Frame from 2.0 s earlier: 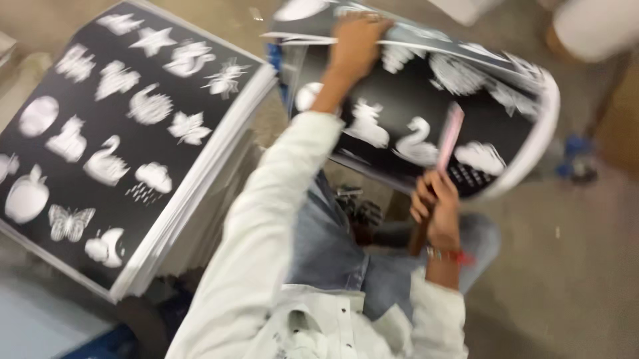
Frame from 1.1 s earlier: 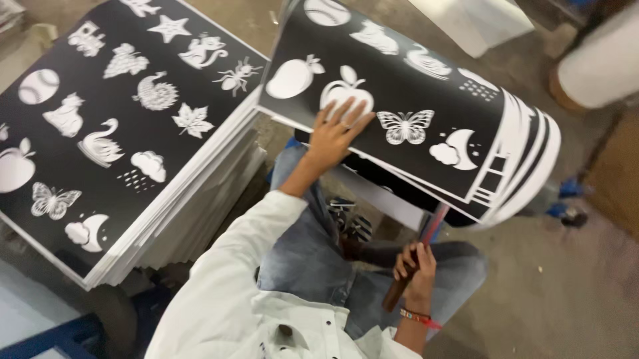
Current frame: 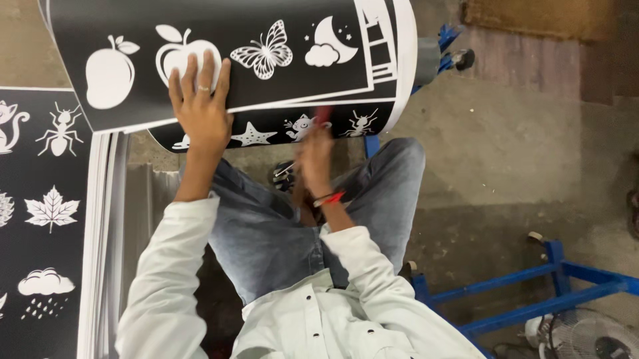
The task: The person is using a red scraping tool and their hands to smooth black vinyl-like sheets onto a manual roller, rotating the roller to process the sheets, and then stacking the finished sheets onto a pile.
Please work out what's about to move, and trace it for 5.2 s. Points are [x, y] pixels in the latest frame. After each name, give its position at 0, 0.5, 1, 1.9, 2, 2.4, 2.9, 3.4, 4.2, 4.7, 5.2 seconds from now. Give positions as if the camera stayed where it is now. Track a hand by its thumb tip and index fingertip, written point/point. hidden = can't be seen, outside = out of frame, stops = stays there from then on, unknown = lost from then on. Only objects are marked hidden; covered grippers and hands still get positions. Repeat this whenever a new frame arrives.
red knife with wooden handle: [315, 160] [303, 146] [360, 157] [341, 143] [288, 149] [395, 109] [390, 119] [408, 92] [403, 102] [382, 151] [367, 134]
roll of black printed sheets: [290, 115] [263, 75] [268, 84] [306, 113] [318, 116] [284, 108] stops
bunch of black printed sheets: [225, 45] [139, 10] [201, 19] [242, 39] [245, 43] [238, 43] [234, 42] [236, 33] stops
left hand: [223, 99]/[224, 61] [177, 22]/outside [201, 37]/[196, 10] [243, 93]/[243, 56] [243, 100]/[246, 64] [241, 104]/[244, 67] [239, 99]/[240, 62] [235, 86]/[236, 47] [236, 84]/[233, 42] [238, 75]/[233, 34] [237, 77]/[233, 33]
right hand: [309, 128]/[305, 131] [298, 140]/[297, 152] [357, 150]/[350, 160] [338, 111]/[331, 114] [284, 122]/[278, 124] [385, 111]/[386, 117] [390, 123]/[389, 122] [400, 99]/[404, 95] [397, 104]/[403, 106] [371, 157]/[383, 149] [367, 133]/[375, 130]

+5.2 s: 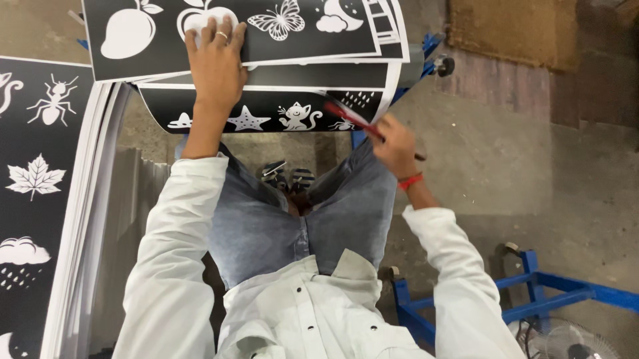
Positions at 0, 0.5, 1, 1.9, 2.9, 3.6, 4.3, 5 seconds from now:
red knife with wooden handle: [371, 130] [384, 201] [342, 266] stops
bunch of black printed sheets: [240, 25] [244, 31] [244, 40] [260, 43] [282, 75] [285, 74] [281, 108] [262, 122]
left hand: [241, 67]/[241, 23] [242, 70]/[243, 25] [236, 100]/[244, 57] [236, 109]/[247, 70] [187, 147]/[153, 128] [141, 176]/[148, 147] [164, 194]/[153, 179] [155, 168]/[141, 148]
right hand: [366, 132]/[374, 130] [378, 206]/[380, 200] [390, 149]/[366, 150] [383, 66]/[379, 64] [377, 173]/[379, 166] [394, 170]/[394, 161] [356, 239]/[350, 225] [399, 139]/[398, 137]

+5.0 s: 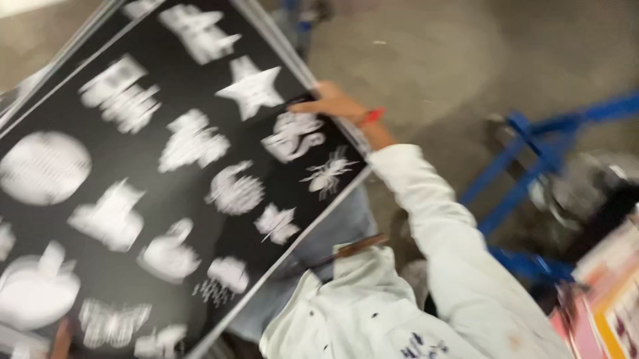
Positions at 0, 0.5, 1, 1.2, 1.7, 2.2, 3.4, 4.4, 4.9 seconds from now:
red knife with wooden handle: [334, 255] [334, 255] [334, 255] [334, 255] [334, 255] [334, 255] [334, 255] [277, 238] [292, 217]
roll of black printed sheets: hidden hidden hidden hidden hidden hidden [78, 186] [107, 114] [97, 117]
bunch of black printed sheets: [160, 179] [161, 124] [182, 124] [177, 114] [180, 94] [146, 108] outside outside outside
left hand: [94, 280]/[72, 272] [22, 351]/[2, 346] [73, 282]/[56, 278] [57, 302]/[38, 295] [111, 272]/[94, 267] [122, 308]/[116, 307] outside outside unknown
right hand: [296, 111]/[298, 108] [336, 106]/[335, 90] [324, 89]/[325, 76] [348, 81]/[348, 70] [321, 139]/[321, 126] [311, 136]/[316, 114] [40, 293]/[20, 293] [276, 262]/[275, 247] [291, 216]/[282, 213]

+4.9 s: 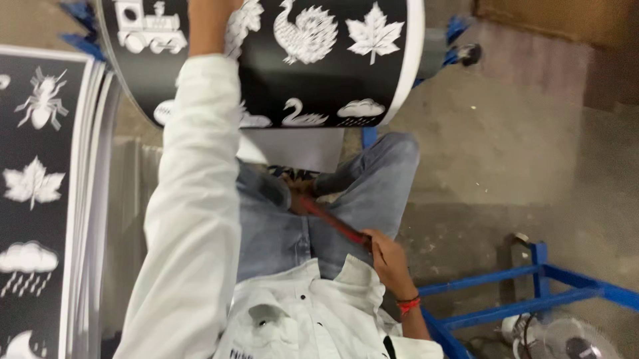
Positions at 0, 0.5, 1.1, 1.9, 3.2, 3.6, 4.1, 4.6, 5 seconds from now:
red knife with wooden handle: [354, 234] [402, 149] [405, 112] [316, 113] [374, 93] [300, 122] [361, 100] [382, 101] [288, 135]
roll of black printed sheets: [281, 58] [269, 54] [273, 47] [273, 65] [270, 62] [264, 68] [274, 46] [313, 85] [300, 100]
bunch of black printed sheets: hidden hidden hidden [248, 8] [266, 4] [246, 2] outside [222, 20] [257, 21]
right hand: [372, 240]/[364, 231] [395, 163]/[391, 161] [404, 121]/[393, 122] [316, 111]/[315, 117] [368, 87]/[368, 92] [295, 101]/[297, 104] [359, 95]/[357, 98] [377, 101]/[378, 103] [281, 116]/[282, 116]

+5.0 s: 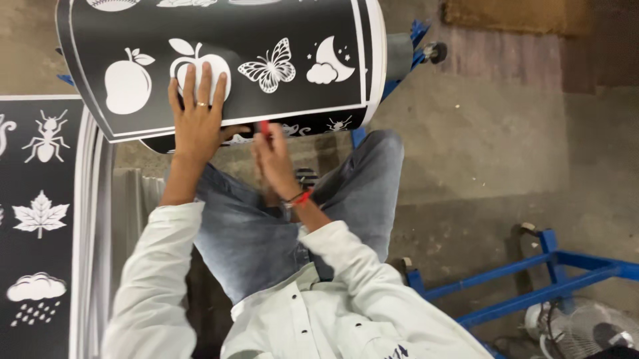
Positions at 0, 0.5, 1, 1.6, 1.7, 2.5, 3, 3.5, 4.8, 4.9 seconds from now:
red knife with wooden handle: [268, 155] [379, 105] [379, 89] [377, 129] [376, 131] [321, 184] [366, 102] [335, 160] [295, 137] [270, 145]
roll of black printed sheets: [270, 122] [251, 89] [251, 89] [251, 89] [251, 89] [251, 89] [257, 103] [243, 59] [266, 99] [271, 102]
bunch of black printed sheets: [220, 50] [211, 54] [209, 36] [216, 27] [217, 27] [240, 28] [241, 35] outside [228, 35] [228, 39]
left hand: [247, 131]/[221, 74] [244, 132]/[221, 65] [208, 79]/[208, 31] [214, 78]/[210, 28] [217, 75]/[211, 26] [233, 77]/[224, 25] [229, 82]/[234, 43] outside [247, 94]/[227, 49] [228, 89]/[226, 54]
right hand: [255, 138]/[257, 138] [380, 110]/[382, 106] [382, 91]/[388, 95] [378, 130]/[388, 132] [377, 133]/[388, 135] [330, 195]/[325, 187] [355, 103]/[343, 109] [347, 134]/[330, 142] [291, 110]/[286, 119] [255, 132]/[254, 140]

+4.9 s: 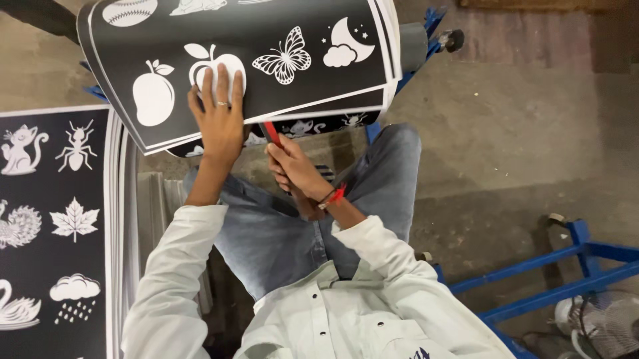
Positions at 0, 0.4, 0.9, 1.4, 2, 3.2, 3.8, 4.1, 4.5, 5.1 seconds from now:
red knife with wooden handle: [285, 160] [325, 117] [367, 110] [321, 136] [324, 115] [287, 150] [349, 119] [367, 123] [392, 91] [379, 121]
roll of black printed sheets: [285, 118] [252, 68] [273, 97] [277, 105] [250, 58] [289, 110] [251, 72] [282, 109] [279, 93] [309, 120]
bunch of black printed sheets: [240, 55] [133, 7] [213, 39] [231, 40] outside [238, 45] [176, 7] [216, 40] [226, 33] [234, 57]
left hand: [241, 104]/[238, 70] outside [209, 88]/[201, 42] [265, 107]/[233, 52] outside [240, 104]/[236, 60] [191, 41]/outside [222, 100]/[220, 61] [230, 83]/[227, 38] [255, 124]/[243, 84]
right hand: [269, 147]/[269, 155] [319, 117]/[315, 126] [362, 108]/[356, 114] [315, 106]/[307, 112] [318, 112]/[315, 121] [269, 134]/[270, 143] [345, 119]/[339, 126] [364, 118]/[357, 125] [390, 85]/[383, 91] [378, 120]/[364, 123]

